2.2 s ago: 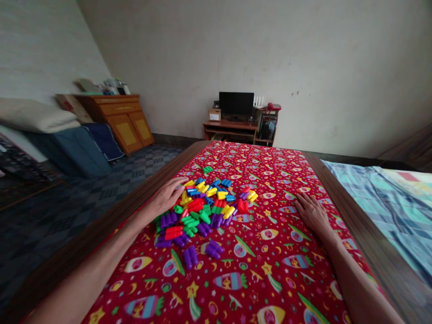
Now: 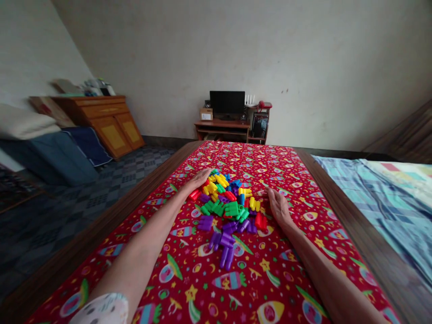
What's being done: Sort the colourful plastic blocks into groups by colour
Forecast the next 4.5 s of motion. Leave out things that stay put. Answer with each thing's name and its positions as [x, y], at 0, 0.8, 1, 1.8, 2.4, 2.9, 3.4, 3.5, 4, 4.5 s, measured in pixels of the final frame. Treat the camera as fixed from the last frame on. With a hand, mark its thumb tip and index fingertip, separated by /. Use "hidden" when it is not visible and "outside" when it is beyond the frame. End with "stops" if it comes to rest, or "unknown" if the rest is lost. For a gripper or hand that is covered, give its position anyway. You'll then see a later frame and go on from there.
pile of colourful plastic blocks: [227, 207] [235, 214] [237, 214] [230, 208] [228, 212] stops
yellow plastic block: hidden hidden [262, 217] [256, 215] [258, 223] [257, 218] [284, 236] [286, 238] [284, 245] [282, 247]
right hand: [269, 189]/[263, 191] [257, 192]/[248, 188] [264, 188]/[249, 185] [262, 192]/[248, 194] [252, 209]/[255, 213] [256, 223]/[250, 220] [291, 231]/[287, 233] [292, 232]/[287, 231] [281, 246]/[272, 240] [269, 221]/[260, 217]

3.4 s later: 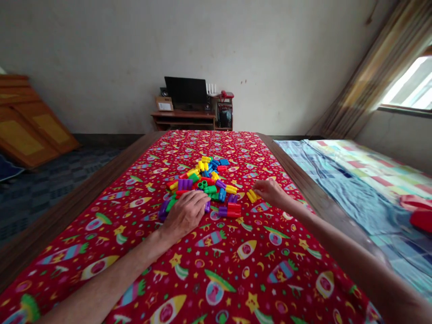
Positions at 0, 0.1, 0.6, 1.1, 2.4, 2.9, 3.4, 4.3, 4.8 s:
yellow plastic block: [231, 189] [231, 189] [231, 189] [236, 186] [262, 200] [260, 200] stops
yellow plastic block: hidden hidden hidden hidden [215, 177] [215, 177] [227, 175] [273, 198] [271, 198]
left hand: [205, 204]/[211, 201] [205, 204]/[211, 200] [205, 204]/[211, 201] [205, 205]/[212, 201] [205, 204]/[212, 201] [206, 205]/[206, 207] stops
right hand: [257, 191]/[255, 194] [258, 192]/[255, 193] [251, 204]/[244, 202] [239, 188]/[232, 188] [256, 198]/[246, 190] [214, 192]/[213, 194] [230, 177]/[224, 175] [275, 202]/[268, 200] [250, 206]/[243, 196]

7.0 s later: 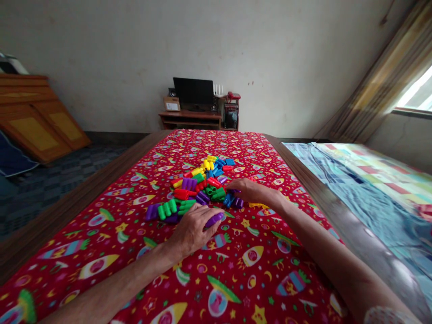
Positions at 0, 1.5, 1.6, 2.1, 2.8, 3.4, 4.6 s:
blue plastic block: [229, 198] [261, 181] [262, 182] [263, 175] [249, 174] stops
purple plastic block: hidden [231, 199] [231, 199] [231, 199] [231, 199] [231, 199] [257, 163]
right hand: [235, 194]/[228, 197] [260, 177]/[262, 177] [260, 176]/[263, 177] [261, 179]/[258, 178] [249, 181]/[247, 175] [249, 182]/[245, 180] [258, 160]/[259, 167]

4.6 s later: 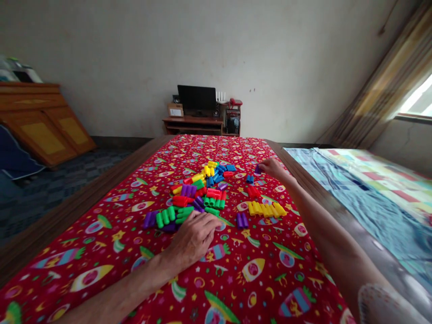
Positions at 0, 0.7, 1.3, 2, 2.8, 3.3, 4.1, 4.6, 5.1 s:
purple plastic block: [259, 169] [250, 172] stops
green plastic block: hidden hidden hidden [223, 169] [248, 164] stops
red plastic block: hidden hidden hidden [213, 202] [213, 202] [213, 202] [213, 202] [216, 211] [262, 178]
right hand: [259, 166]/[260, 173] [248, 166]/[246, 167] [206, 191]/[205, 193] [222, 175]/[221, 173] [249, 162]/[247, 164] [249, 172]/[245, 172] [250, 180]/[245, 179] [213, 217]/[214, 218] [266, 183]/[254, 180]

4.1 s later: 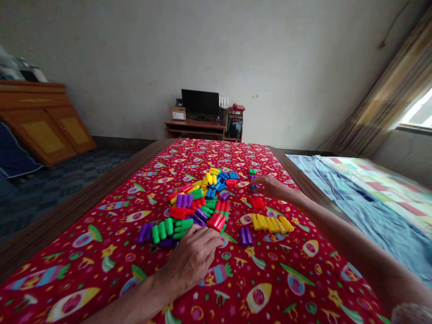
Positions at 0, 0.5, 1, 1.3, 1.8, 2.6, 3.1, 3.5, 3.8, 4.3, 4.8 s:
red plastic block: [217, 221] [220, 228] [269, 190] [269, 199] stops
red plastic block: [223, 206] [223, 206] [223, 206] [223, 206] [222, 206] [222, 209] [285, 201] [283, 201] [279, 200] stops
left hand: [215, 243]/[224, 249] [213, 244]/[219, 249] [214, 243]/[222, 247] [214, 243]/[222, 247] [214, 243]/[222, 247] [209, 225]/[211, 223] [213, 230]/[214, 226] [211, 230]/[215, 225] [211, 230]/[216, 221] [210, 230]/[216, 223] [210, 233]/[217, 227]
right hand: [255, 190]/[249, 188] [215, 232]/[216, 233] [272, 195]/[260, 191] [270, 206]/[260, 200] [228, 219]/[220, 223] [221, 212]/[226, 213] [289, 198]/[282, 200] [284, 198]/[275, 193] [283, 200]/[281, 203] [280, 204]/[274, 201] [279, 205]/[272, 200]

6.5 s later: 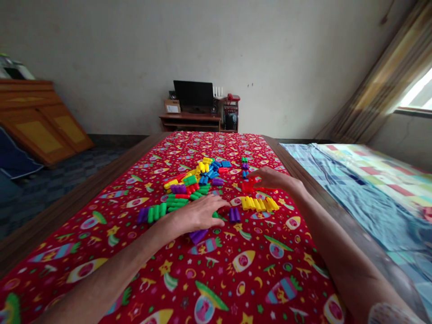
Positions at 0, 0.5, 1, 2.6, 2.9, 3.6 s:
red plastic block: [192, 189] [194, 188] [211, 187] hidden hidden hidden
red plastic block: [182, 196] [182, 196] [182, 196] [182, 196] [182, 196] [215, 189]
left hand: [223, 222]/[229, 208] [198, 190]/[201, 188] [212, 179]/[207, 169] [191, 183]/[194, 180] [183, 196]/[184, 194] [219, 186]/[212, 192]
right hand: [256, 186]/[245, 181] [248, 178]/[240, 177] [225, 188]/[215, 174] unknown

